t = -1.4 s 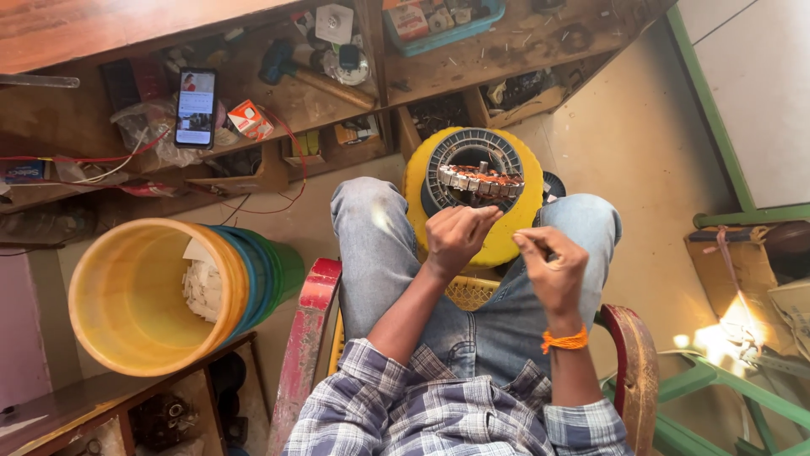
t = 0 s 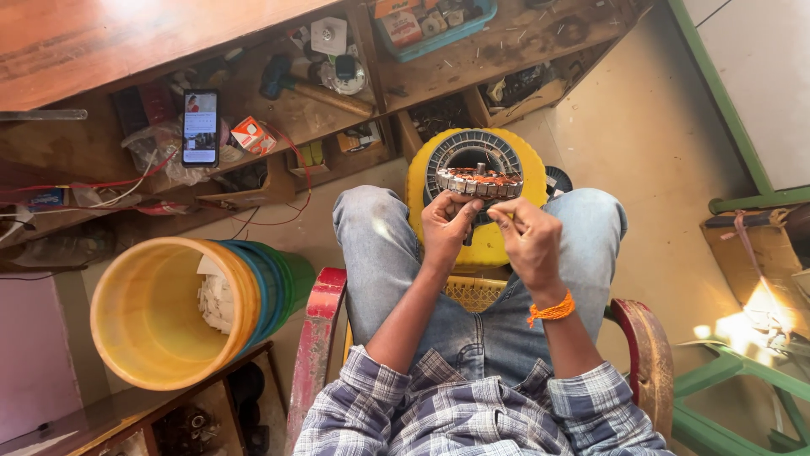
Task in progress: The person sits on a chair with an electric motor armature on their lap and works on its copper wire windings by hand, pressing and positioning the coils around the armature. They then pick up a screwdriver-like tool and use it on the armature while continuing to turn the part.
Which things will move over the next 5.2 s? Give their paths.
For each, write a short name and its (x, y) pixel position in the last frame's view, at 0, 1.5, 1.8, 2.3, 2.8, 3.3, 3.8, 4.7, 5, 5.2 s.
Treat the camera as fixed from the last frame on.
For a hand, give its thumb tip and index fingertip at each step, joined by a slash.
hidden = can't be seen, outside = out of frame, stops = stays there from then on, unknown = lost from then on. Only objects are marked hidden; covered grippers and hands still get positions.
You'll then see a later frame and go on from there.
left hand: (478, 199)/(474, 202) (479, 204)/(477, 206) (490, 214)/(489, 201) (487, 205)/(480, 206) (473, 197)/(468, 203) (477, 197)/(474, 199) (479, 200)/(475, 198) (475, 199)/(471, 199) (494, 218)/(497, 208) (491, 211)/(487, 207)
right hand: (492, 213)/(497, 210) (512, 205)/(515, 204) (504, 211)/(505, 206) (524, 224)/(526, 221) (482, 149)/(484, 149) (515, 156)/(517, 154) (515, 198)/(517, 197) (505, 214)/(506, 209) (499, 226)/(501, 223) (520, 232)/(520, 226)

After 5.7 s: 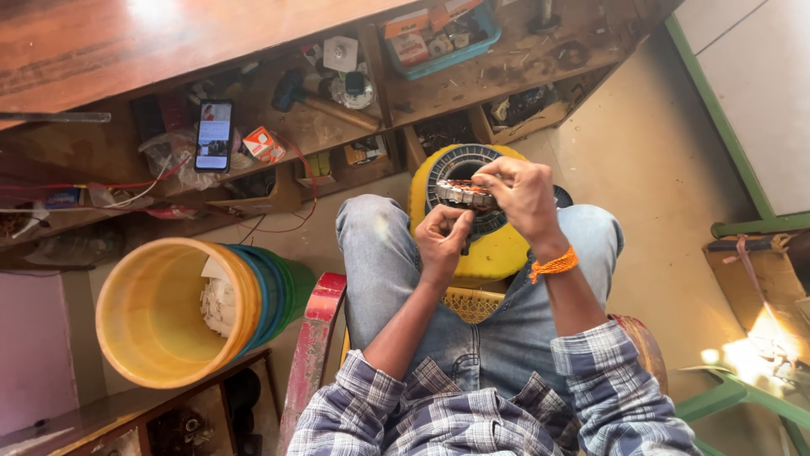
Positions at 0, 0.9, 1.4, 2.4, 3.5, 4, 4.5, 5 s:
left hand: (470, 212)/(467, 217) (484, 222)/(487, 210) (483, 219)/(480, 215) (476, 210)/(471, 210) (474, 212)/(469, 216) (477, 210)/(472, 214) (498, 233)/(498, 223) (471, 213)/(468, 217)
right hand: (479, 175)/(478, 173) (493, 222)/(497, 220) (534, 230)/(536, 227) (502, 222)/(507, 220) (485, 178)/(486, 175) (508, 211)/(511, 210) (499, 245)/(503, 246) (497, 190)/(501, 187)

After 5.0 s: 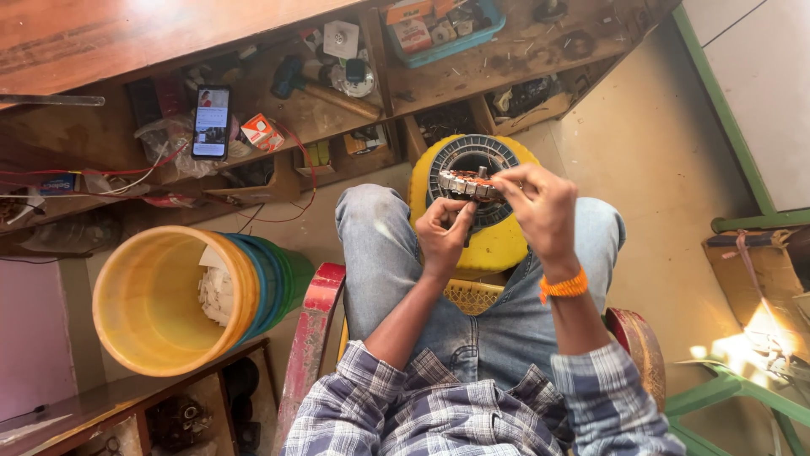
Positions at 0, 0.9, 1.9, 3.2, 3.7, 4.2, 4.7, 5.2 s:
left hand: (473, 204)/(470, 208) (481, 203)/(476, 205) (477, 204)/(471, 203) (475, 204)/(471, 206) (487, 217)/(487, 209) (473, 208)/(470, 209) (476, 204)/(472, 207) (484, 210)/(480, 204)
right hand: (500, 181)/(504, 177) (492, 153)/(499, 150) (493, 228)/(498, 225) (515, 171)/(518, 169) (495, 228)/(499, 226) (508, 205)/(512, 201) (511, 176)/(514, 175) (498, 221)/(501, 222)

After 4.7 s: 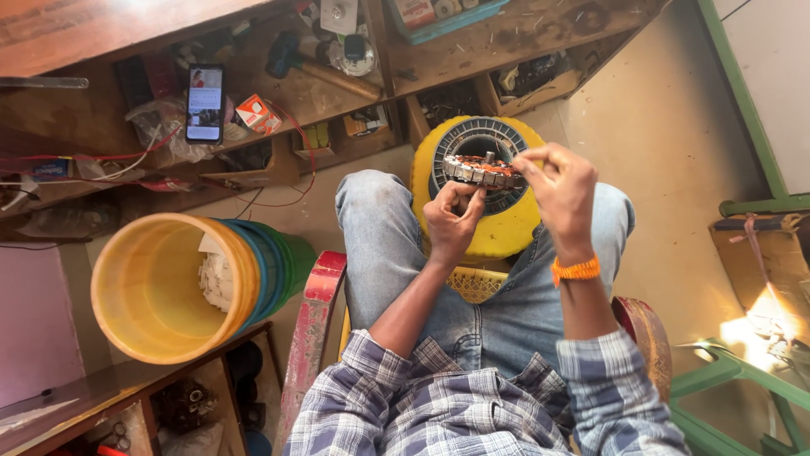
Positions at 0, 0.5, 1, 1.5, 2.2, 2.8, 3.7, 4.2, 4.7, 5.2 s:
left hand: (481, 190)/(477, 194) (490, 197)/(486, 191) (481, 193)/(475, 194) (482, 190)/(477, 195) (484, 194)/(477, 192) (500, 204)/(503, 193) (487, 196)/(480, 201) (491, 192)/(484, 197) (487, 191)/(481, 192) (501, 199)/(500, 195)
right hand: (519, 161)/(522, 160) (504, 208)/(507, 209) (520, 202)/(525, 198) (510, 148)/(512, 147) (511, 201)/(517, 198) (506, 220)/(509, 219) (503, 169)/(505, 164) (526, 171)/(530, 165) (509, 197)/(517, 197) (509, 231)/(510, 229)

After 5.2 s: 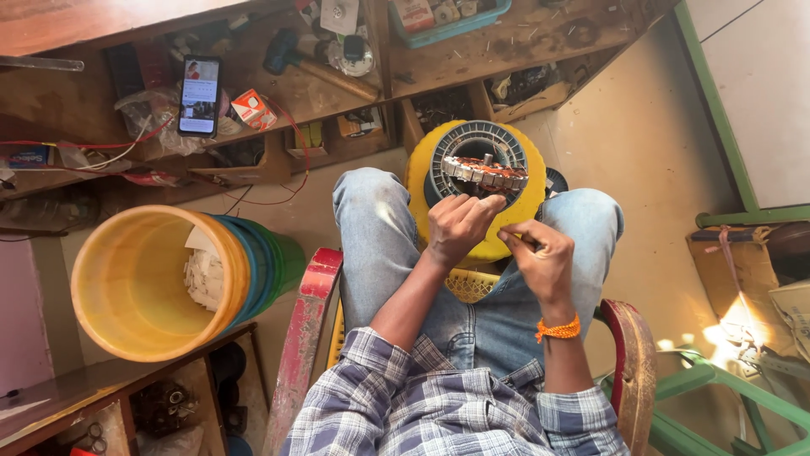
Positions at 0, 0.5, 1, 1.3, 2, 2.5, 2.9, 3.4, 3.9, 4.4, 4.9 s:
left hand: (499, 202)/(498, 198) (480, 194)/(473, 197) (485, 193)/(478, 193) (484, 193)/(479, 187) (483, 193)/(476, 195) (484, 192)/(478, 193) (481, 192)/(476, 189) (478, 190)/(473, 188) (477, 192)/(473, 191) (494, 209)/(501, 200) (482, 199)/(477, 195)
right hand: (505, 233)/(506, 231) (497, 172)/(499, 169) (517, 176)/(522, 176) (506, 200)/(511, 200) (516, 190)/(521, 188) (519, 161)/(521, 156) (508, 197)/(511, 195) (525, 155)/(531, 155) (520, 201)/(523, 196) (499, 216)/(502, 216) (512, 201)/(518, 201)

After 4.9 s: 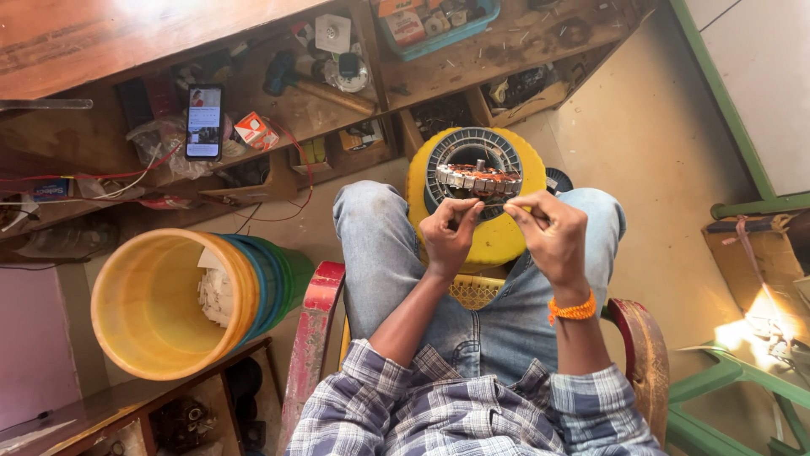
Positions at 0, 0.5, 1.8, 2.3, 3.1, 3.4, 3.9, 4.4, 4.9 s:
left hand: (480, 204)/(475, 201) (480, 202)/(475, 205) (481, 202)/(477, 204) (489, 211)/(495, 204) (478, 207)/(479, 216) (477, 212)/(481, 216) (485, 211)/(486, 217) (491, 214)/(493, 219) (486, 209)/(483, 214)
right hand: (509, 206)/(515, 205) (493, 161)/(497, 157) (499, 220)/(501, 214) (502, 232)/(503, 226) (537, 157)/(539, 152) (622, 195)/(630, 196) (626, 248)/(623, 209) (527, 237)/(518, 208) (522, 243)/(521, 235)

